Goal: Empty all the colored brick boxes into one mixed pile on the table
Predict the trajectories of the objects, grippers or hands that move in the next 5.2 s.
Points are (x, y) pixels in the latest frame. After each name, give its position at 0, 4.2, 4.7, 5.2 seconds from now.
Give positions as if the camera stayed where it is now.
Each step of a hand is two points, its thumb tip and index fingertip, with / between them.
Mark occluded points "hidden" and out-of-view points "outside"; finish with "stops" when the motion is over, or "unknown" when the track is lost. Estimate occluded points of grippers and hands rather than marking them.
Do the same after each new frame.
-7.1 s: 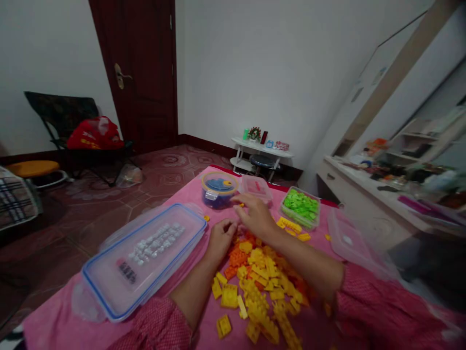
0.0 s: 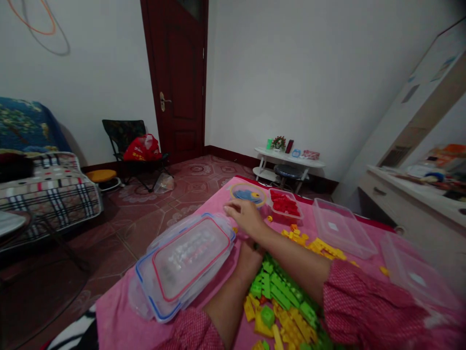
small clear rectangular box: (285, 207) (360, 303) (307, 200) (299, 201)
right hand: (227, 207)/(226, 210) outside/(401, 304) (320, 211)/(318, 212) (282, 201)/(276, 198)

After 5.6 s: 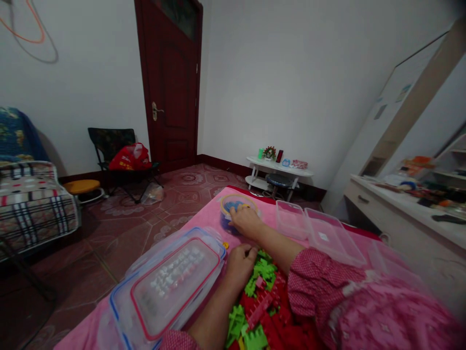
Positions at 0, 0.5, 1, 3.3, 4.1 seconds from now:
round clear container: (234, 218) (234, 218) (234, 218) hidden (359, 281)
round lid with yellow rim: (239, 206) (251, 185) (343, 240) outside (462, 286)
bunch of blue bricks: (232, 213) (232, 213) (232, 213) hidden (347, 299)
left hand: (255, 248)/(257, 259) (256, 247)/(259, 259) (262, 246)/(263, 250) unknown
right hand: (230, 224)/(233, 213) (259, 191)/(261, 188) (384, 261)/(375, 252) outside outside

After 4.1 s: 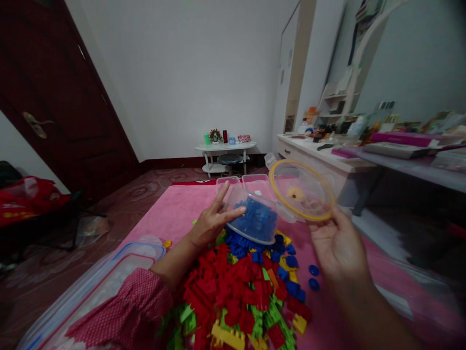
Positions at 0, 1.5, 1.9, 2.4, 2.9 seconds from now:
round clear container: (253, 218) (191, 201) (188, 202) (182, 203) (182, 203)
round lid with yellow rim: (301, 191) (289, 198) (258, 215) (153, 222) (85, 309)
bunch of blue bricks: (255, 233) (241, 238) stops
left hand: (228, 216)/(244, 210) (179, 198)/(174, 205) (190, 188)/(201, 198) (124, 235)/(134, 229) (49, 313)/(53, 306)
right hand: (330, 203)/(326, 196) (310, 208)/(306, 199) (281, 216)/(275, 211) (265, 229)/(257, 223) (258, 238)/(257, 234)

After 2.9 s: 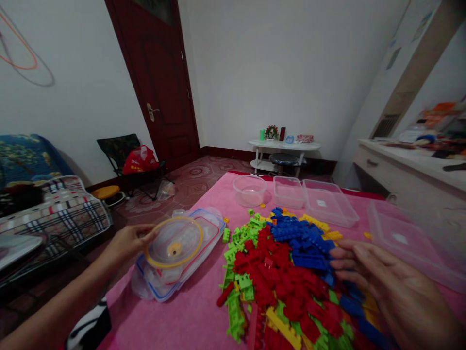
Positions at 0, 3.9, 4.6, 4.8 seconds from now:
round lid with yellow rim: (174, 242) (197, 229) stops
shallow clear rectangular box with label: (408, 240) (408, 240) (400, 227) (404, 229)
right hand: (352, 252)/(341, 248) (344, 231)/(338, 225) (368, 234)/(372, 224) (395, 250)/(378, 232)

